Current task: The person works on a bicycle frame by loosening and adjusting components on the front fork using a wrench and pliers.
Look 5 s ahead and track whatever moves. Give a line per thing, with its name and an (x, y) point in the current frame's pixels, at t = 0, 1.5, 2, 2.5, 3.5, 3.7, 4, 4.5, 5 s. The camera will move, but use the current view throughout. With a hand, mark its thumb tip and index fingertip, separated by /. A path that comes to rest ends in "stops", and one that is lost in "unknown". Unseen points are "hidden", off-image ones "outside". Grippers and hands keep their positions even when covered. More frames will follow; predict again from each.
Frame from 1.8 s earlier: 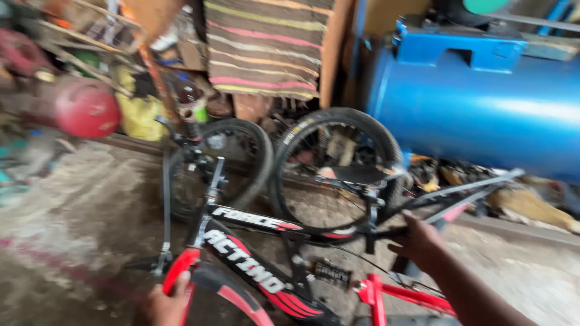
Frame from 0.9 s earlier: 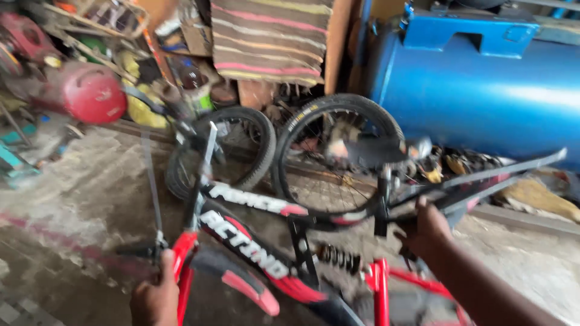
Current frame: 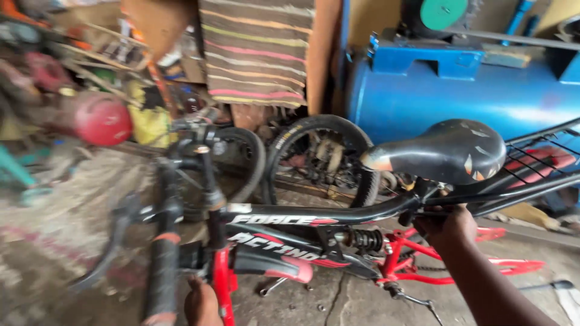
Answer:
black and red bicycle frame: (331, 240) (339, 294) (345, 304) (319, 286) (279, 280) (296, 269) (280, 276) (276, 292) (287, 281)
black handlebar with stem: (174, 186) hidden (203, 239) (141, 204) (136, 191) (142, 194) (140, 190) (141, 207) (162, 207)
silver combination wrench: hidden outside outside outside (204, 177) (184, 182) (169, 187) (148, 182) (244, 168)
left hand: (190, 276)/(204, 278) (268, 253)/(267, 248) (271, 266)/(272, 263) (218, 264)/(162, 213) (178, 277)/(179, 256) (177, 266)/(194, 256) (174, 260)/(198, 254) (182, 279)/(220, 280) (177, 301)/(214, 300)
right hand: (453, 194)/(437, 196) outside outside outside/(411, 311) (247, 192)/(236, 179) (209, 212)/(212, 185) (195, 227)/(199, 186) (165, 214)/(178, 186) (280, 169)/(286, 158)

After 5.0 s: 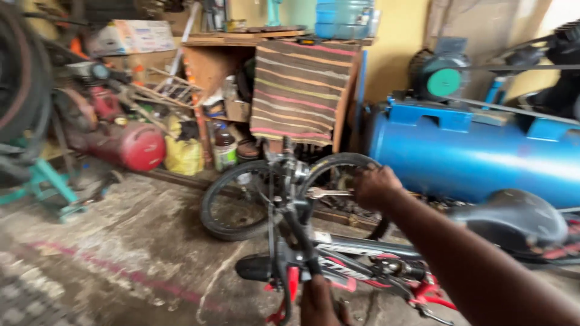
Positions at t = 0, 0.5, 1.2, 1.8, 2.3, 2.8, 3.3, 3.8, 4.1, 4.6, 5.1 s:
black and red bicycle frame: (381, 263) (370, 267) (411, 269) (413, 249) (413, 254) (376, 265) (368, 264) (390, 242) (392, 239) (378, 241) (383, 244)
black handlebar with stem: (292, 213) (288, 213) (285, 210) (289, 210) (291, 206) (292, 215) (288, 210) (279, 198) (287, 195) stops
silver combination wrench: (335, 193) (314, 179) (282, 213) (335, 208) (321, 215) (326, 180) (324, 166) (325, 207) (331, 203) (370, 151) (342, 185)
left hand: (308, 273)/(325, 277) (301, 264)/(317, 267) (305, 271)/(318, 275) (307, 251)/(326, 254) (313, 251)/(330, 254) (320, 275)/(328, 280) (303, 261)/(307, 262) (292, 247)/(302, 248) (299, 239)/(309, 242) (308, 237)/(315, 237) (313, 234)/(315, 229)
right hand: (358, 196)/(360, 189) (316, 156)/(320, 150) (301, 256)/(284, 240) (341, 226)/(334, 224) (330, 229)/(326, 228) (333, 157)/(331, 163) (309, 167)/(313, 173) (302, 185)/(303, 180) (307, 177)/(308, 176) (401, 132)/(379, 141) (382, 181)/(362, 181)

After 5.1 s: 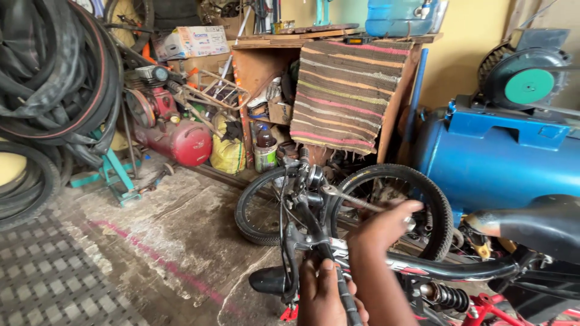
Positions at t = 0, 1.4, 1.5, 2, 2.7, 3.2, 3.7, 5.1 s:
black and red bicycle frame: (412, 285) (425, 285) (407, 287) (417, 287) (424, 274) (442, 275) (433, 275) (416, 281)
black handlebar with stem: (304, 210) (299, 214) (296, 214) (298, 221) (302, 215) (296, 213) (299, 210) (300, 219)
silver combination wrench: (367, 205) (319, 198) (314, 200) (315, 198) (312, 194) (337, 198) (364, 203) (358, 222)
left hand: (327, 261)/(331, 254) (323, 265)/(316, 258) (321, 265)/(317, 259) (321, 266)/(310, 259) (328, 262)/(321, 258) (320, 259)/(314, 257) (318, 256)/(322, 251) (323, 262)/(327, 261)
right hand: (420, 204)/(393, 201) (311, 194)/(307, 215) (304, 194)/(292, 218) (278, 198)/(286, 217) (282, 192)/(284, 213) (302, 190)/(321, 213) (399, 195)/(379, 203) (345, 225)/(325, 240)

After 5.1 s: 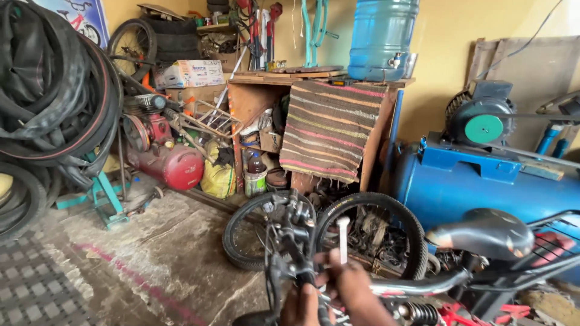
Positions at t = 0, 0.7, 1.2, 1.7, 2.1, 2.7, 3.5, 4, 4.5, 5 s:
black and red bicycle frame: (394, 299) (415, 305) (403, 303) (432, 294) (392, 297) (395, 294) (372, 285) (391, 302) (407, 299) (405, 298)
black handlebar with stem: (292, 243) (298, 257) (298, 258) (296, 256) (295, 255) (301, 254) (300, 251) (303, 265) (297, 260) (296, 258)
silver combination wrench: (343, 245) (333, 266) (323, 255) (369, 240) (372, 219) (355, 237) (319, 169) (371, 233) (498, 223) (476, 238)
left hand: (312, 283)/(316, 283) (320, 210)/(321, 210) (317, 221)/(310, 217) (313, 223)/(313, 219) (309, 218)/(312, 214) (311, 215)/(316, 216) (313, 225)/(314, 214) (324, 225)/(314, 219) (319, 222)/(314, 217) (319, 223)/(313, 220)
right hand: (332, 247)/(314, 261) (304, 285)/(314, 280) (323, 263)/(322, 274) (366, 247)/(363, 262) (372, 228)/(361, 231) (348, 228)/(370, 235) (319, 180)/(314, 184) (371, 245)/(368, 248) (477, 232)/(480, 235) (465, 248)/(455, 256)

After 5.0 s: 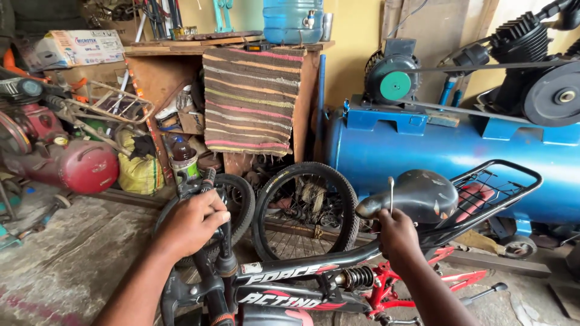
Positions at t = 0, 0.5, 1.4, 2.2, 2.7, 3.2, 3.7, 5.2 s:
black and red bicycle frame: (328, 276) (325, 278) (313, 273) (329, 259) (280, 271) (302, 268) (312, 271) (304, 273)
black handlebar with stem: (204, 263) (208, 264) (203, 255) (204, 256) (205, 254) (197, 257) (198, 258) (206, 250)
silver combination wrench: (391, 199) (391, 195) (254, 230) (260, 202) (190, 171) (282, 185) (283, 190) hidden
left hand: (227, 217)/(222, 214) (227, 216)/(226, 213) (213, 207)/(220, 206) (206, 212)/(218, 201) (200, 202)/(190, 194) (222, 212)/(211, 213) (223, 216)/(221, 211) (192, 209)/(198, 192)
right hand: (383, 211)/(375, 220) (383, 205)/(374, 214) (253, 229)/(250, 231) (264, 189)/(257, 199) (206, 184)/(205, 189) (292, 195)/(283, 205) (290, 202)/(287, 213) (256, 216)/(248, 204)

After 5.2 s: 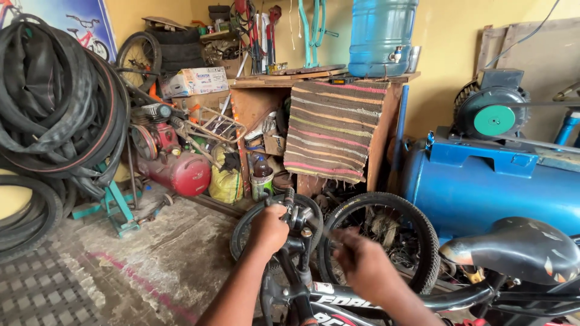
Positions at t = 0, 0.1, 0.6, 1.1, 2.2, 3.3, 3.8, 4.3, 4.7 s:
black and red bicycle frame: (381, 308) (396, 308) (396, 317) (390, 313) (416, 321) (393, 321) (396, 317) (408, 316) (411, 323)
black handlebar with stem: (287, 263) (288, 263) (290, 267) (286, 265) (289, 260) (282, 265) (286, 262) (293, 248) (290, 205)
silver combination wrench: hidden (345, 175) (468, 167) (389, 163) hidden hidden hidden hidden hidden
left hand: (279, 223)/(285, 208) (280, 224)/(287, 208) (280, 220)/(285, 206) (280, 218)/(285, 208) (250, 234)/(255, 228) outside outside outside outside/(283, 324)
right hand: (344, 240)/(336, 227) (366, 215)/(358, 211) (390, 219)/(389, 210) (384, 219)/(389, 226) (342, 294)/(333, 275) (293, 227)/(292, 245) (292, 226)/(290, 240) (298, 219)/(294, 231) (305, 185)/(307, 194)

